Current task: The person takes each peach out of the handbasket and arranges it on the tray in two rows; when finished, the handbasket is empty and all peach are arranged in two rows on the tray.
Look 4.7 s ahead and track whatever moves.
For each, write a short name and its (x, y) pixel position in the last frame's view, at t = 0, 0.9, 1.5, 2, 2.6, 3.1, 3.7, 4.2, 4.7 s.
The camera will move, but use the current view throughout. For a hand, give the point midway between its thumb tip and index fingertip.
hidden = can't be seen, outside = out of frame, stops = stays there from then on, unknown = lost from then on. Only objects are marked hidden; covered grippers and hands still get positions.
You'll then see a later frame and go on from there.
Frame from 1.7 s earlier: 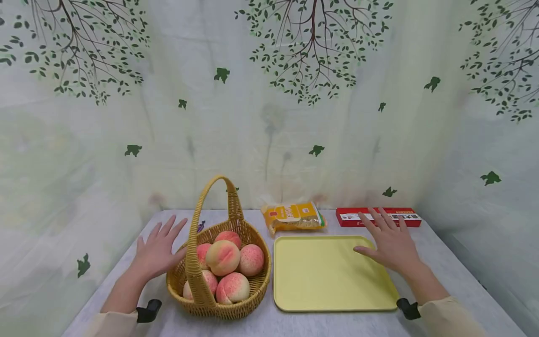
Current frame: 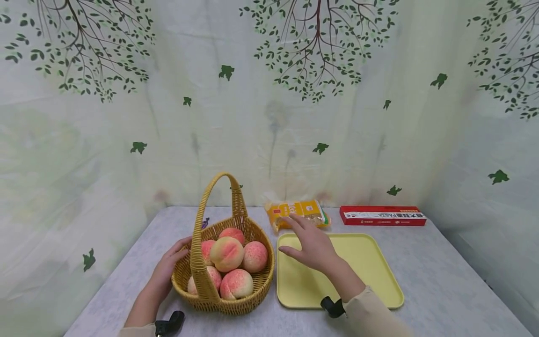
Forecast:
yellow and pink peach: (227, 254) (227, 254) (226, 254) (227, 254) (230, 253) (236, 243) (248, 239) (267, 236) (283, 229)
right hand: (273, 233) (228, 237) (217, 245) (214, 253) (219, 253) (229, 241) (239, 236) (258, 232) (275, 225)

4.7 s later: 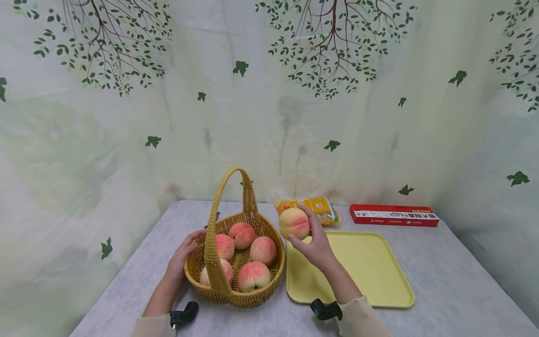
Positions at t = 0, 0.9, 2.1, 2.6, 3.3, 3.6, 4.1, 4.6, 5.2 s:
yellow and pink peach: (294, 225) (310, 231) (308, 238) stops
right hand: (286, 221) (301, 226) (301, 233) (301, 233) (305, 224) (301, 219) (280, 224) (260, 238) (247, 256)

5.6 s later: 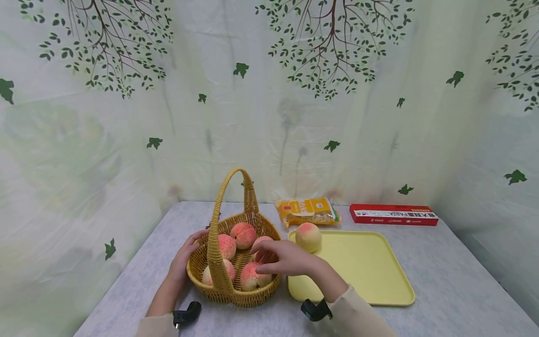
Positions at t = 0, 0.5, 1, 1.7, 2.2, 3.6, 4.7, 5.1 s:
pink speckled peach: (255, 276) (255, 276) (253, 276) (252, 275) (250, 269) (277, 238) (304, 219) (312, 216)
right hand: (246, 265) (245, 270) (240, 275) (239, 273) (238, 263) (267, 233) (294, 214) (303, 210)

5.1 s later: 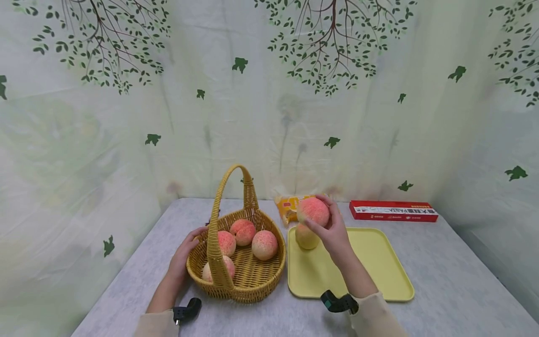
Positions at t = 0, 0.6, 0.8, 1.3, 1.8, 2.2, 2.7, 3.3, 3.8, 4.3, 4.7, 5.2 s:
pink speckled peach: (312, 213) (327, 212) (331, 212) (338, 216) (341, 223) (342, 227) (341, 229) (339, 231) stops
right hand: (303, 207) (318, 203) (321, 203) (328, 206) (330, 213) (332, 219) (332, 225) (329, 227) (328, 227) (327, 228) (328, 226) (331, 221)

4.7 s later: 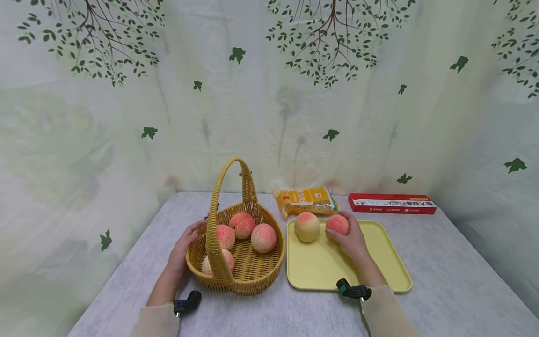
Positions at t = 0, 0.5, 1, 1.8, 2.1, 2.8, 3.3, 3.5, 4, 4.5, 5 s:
right hand: (326, 220) (330, 215) (331, 210) (309, 208) (297, 211) (277, 222) (270, 228) (267, 230) (256, 233) (251, 231) (249, 240)

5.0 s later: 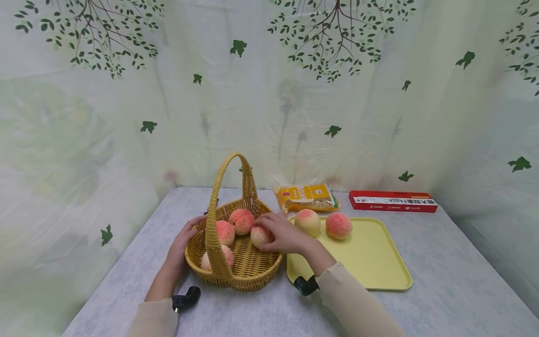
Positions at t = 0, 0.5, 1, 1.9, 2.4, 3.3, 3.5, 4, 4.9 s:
pink and cream speckled peach: (263, 236) (261, 239) (261, 239) (258, 240) (259, 236) (264, 236) (266, 236) (278, 227) (299, 216)
right hand: (249, 236) (247, 237) (247, 238) (243, 238) (244, 232) (253, 232) (256, 231) (269, 223) (289, 211)

